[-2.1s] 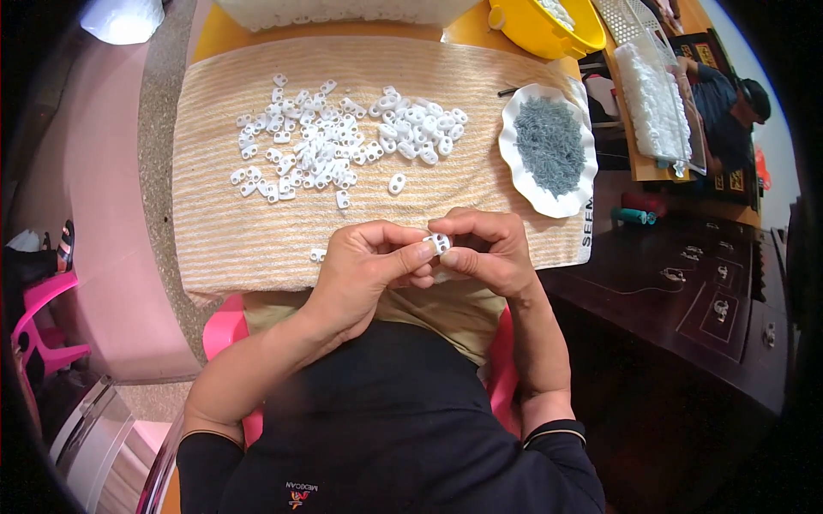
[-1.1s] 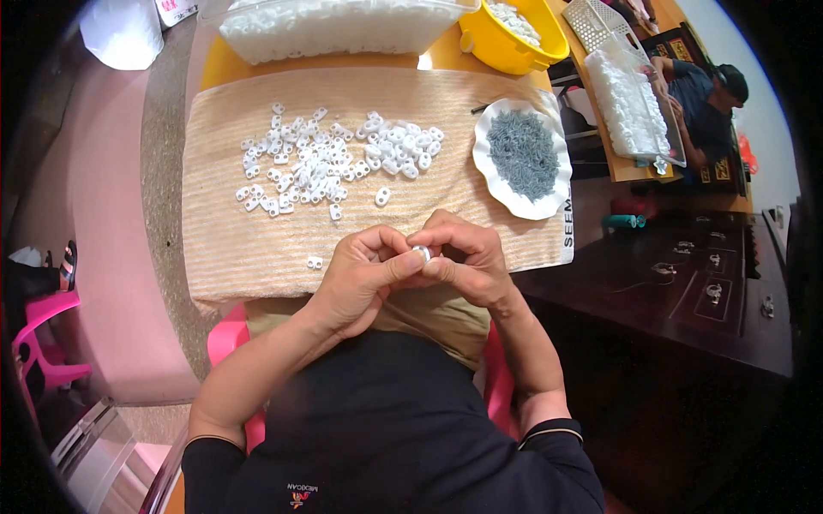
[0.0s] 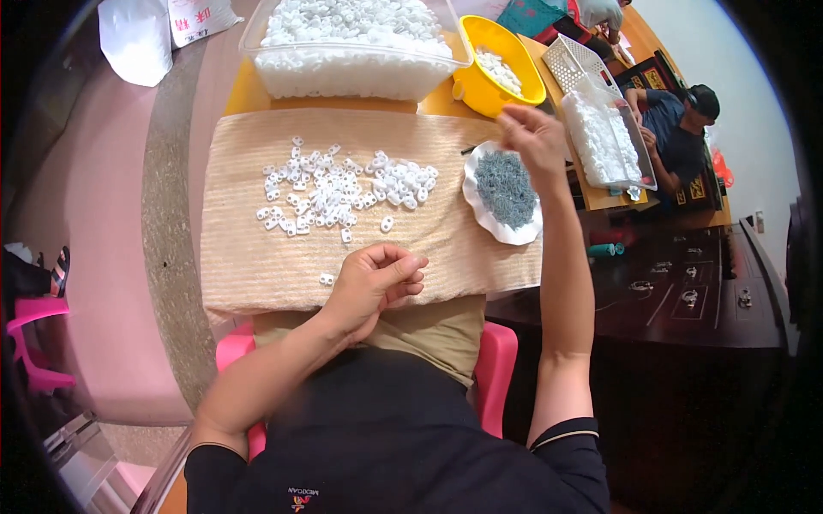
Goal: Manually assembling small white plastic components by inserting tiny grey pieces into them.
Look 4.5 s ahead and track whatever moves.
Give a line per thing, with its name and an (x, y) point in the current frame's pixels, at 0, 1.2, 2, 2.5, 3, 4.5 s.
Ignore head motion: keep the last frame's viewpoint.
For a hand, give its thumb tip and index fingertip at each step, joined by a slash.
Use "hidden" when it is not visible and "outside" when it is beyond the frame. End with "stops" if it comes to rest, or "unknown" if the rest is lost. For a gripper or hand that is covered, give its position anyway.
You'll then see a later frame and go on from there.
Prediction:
white two-hole plastic insert: hidden hidden (406, 239) (417, 253) (424, 265) (422, 268)
left hand: (412, 261)/(414, 265) (420, 264)/(417, 270) (396, 241)/(408, 242) (410, 256)/(415, 255) (421, 272)/(425, 258) (422, 275)/(422, 265)
right hand: (504, 118)/(502, 111) (383, 209)/(378, 199) (414, 240)/(415, 231) (422, 267)/(421, 255) (447, 252)/(443, 240) (482, 226)/(486, 222)

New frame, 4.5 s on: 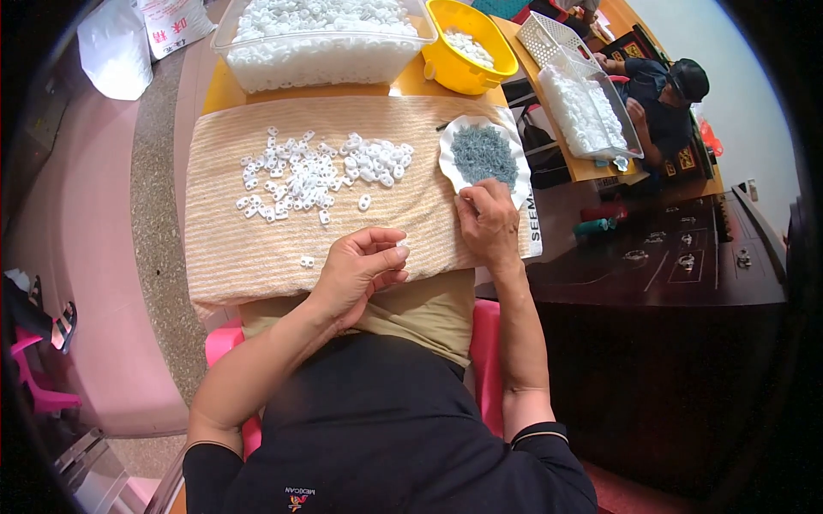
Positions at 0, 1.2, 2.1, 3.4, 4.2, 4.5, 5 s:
right hand: (462, 199)/(467, 195) (413, 243)/(409, 238) (412, 243)/(409, 240) (408, 242)/(404, 252) (412, 240)/(401, 237) stops

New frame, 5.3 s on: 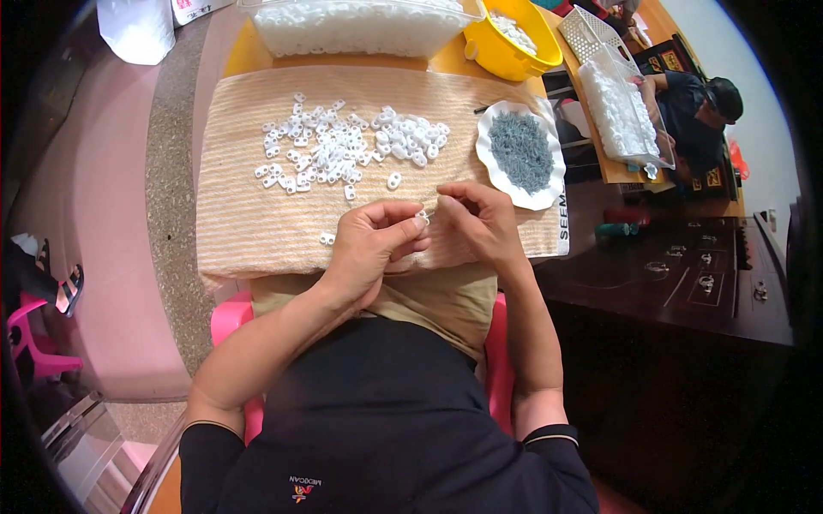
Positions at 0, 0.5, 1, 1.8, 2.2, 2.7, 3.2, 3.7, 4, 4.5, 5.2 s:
white oval plastic housing: (419, 158) (413, 163) (423, 177) (419, 183) (420, 184) (434, 197) (430, 203) (431, 205) (433, 204) (428, 209) (426, 212)
tiny grey spring: (431, 213) (424, 204) (422, 202) (420, 201) (421, 202) (420, 203) (425, 210) (424, 211) (425, 211) hidden hidden
left hand: (418, 220)/(420, 211) (412, 212)/(413, 203) (409, 210)/(411, 201) (407, 208)/(409, 200) (406, 209)/(408, 199) (408, 208)/(409, 201) (412, 215)/(415, 207) stops
right hand: (445, 200)/(441, 192) (424, 171)/(429, 162) (434, 188)/(439, 180) (429, 185)/(433, 179) (429, 194)/(422, 180) (437, 208)/(430, 188) (436, 216)/(425, 193) (436, 219)/(424, 196) (437, 218)/(425, 195) (433, 223)/(420, 200) (432, 228)/(418, 204)

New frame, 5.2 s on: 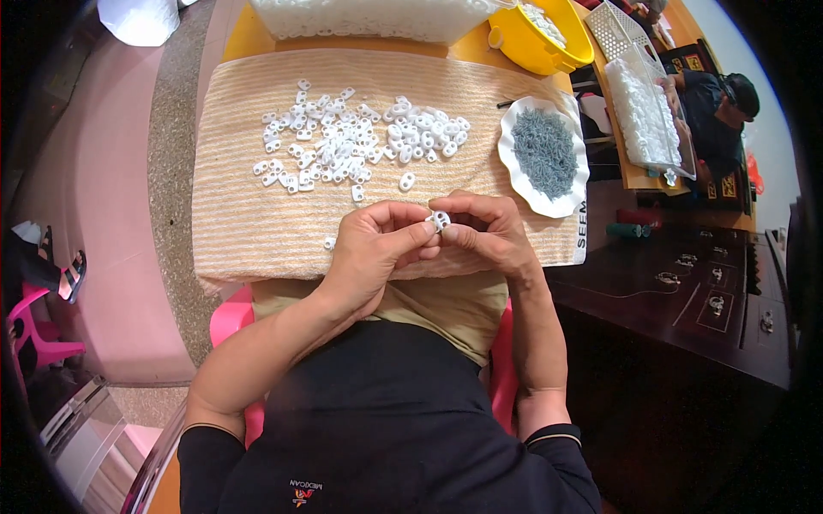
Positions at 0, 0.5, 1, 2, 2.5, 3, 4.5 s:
white oval plastic housing: (441, 220) (443, 221) (446, 222) (462, 204) hidden hidden hidden
left hand: (427, 226)/(430, 216) (429, 224)/(431, 217) (431, 226)/(432, 218) (432, 221)/(431, 222) (429, 215)/(430, 216) (428, 220)/(430, 221) (441, 233)/(442, 233)
right hand: (446, 235)/(432, 207) (448, 232)/(433, 207) (450, 236)/(433, 209) (465, 206)/(460, 203) (526, 88)/(526, 79) (433, 163)/(442, 162) (455, 232)/(451, 229)

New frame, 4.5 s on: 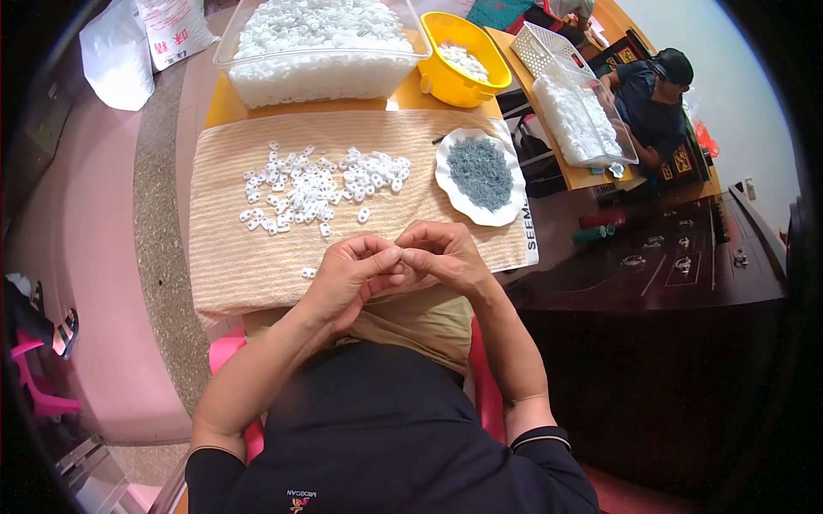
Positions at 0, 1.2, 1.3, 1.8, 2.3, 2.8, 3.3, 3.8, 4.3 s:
right hand: (407, 249)/(404, 248) (472, 194)/(468, 190) (472, 195)/(468, 190) (459, 189)/(460, 180) (448, 193)/(455, 185) (444, 190)/(450, 186) (420, 223)/(417, 217) (401, 247)/(396, 243) (405, 247)/(400, 244)

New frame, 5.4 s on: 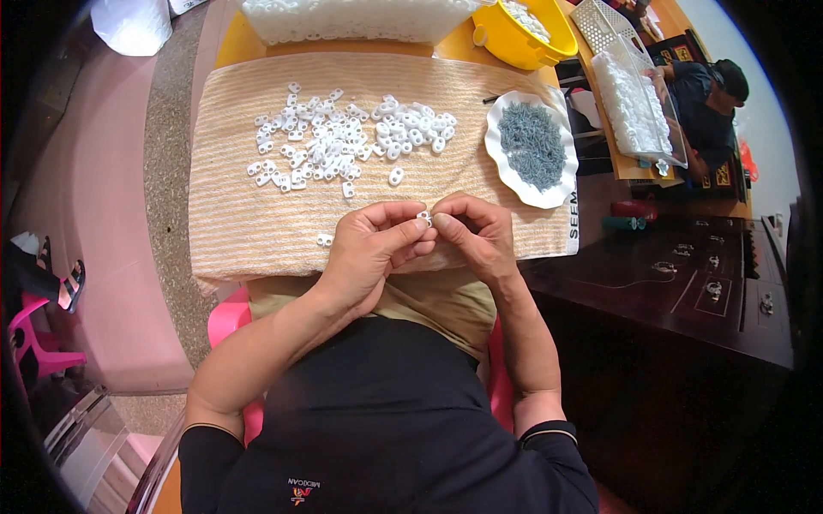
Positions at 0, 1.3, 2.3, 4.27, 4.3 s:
white oval plastic housing: (438, 145) (438, 145) (438, 145) (429, 166) (429, 166)
right hand: (439, 219)/(434, 218) (438, 220)/(430, 225) (445, 160)/(448, 142) (438, 171)/(437, 162) (438, 171)/(437, 163)

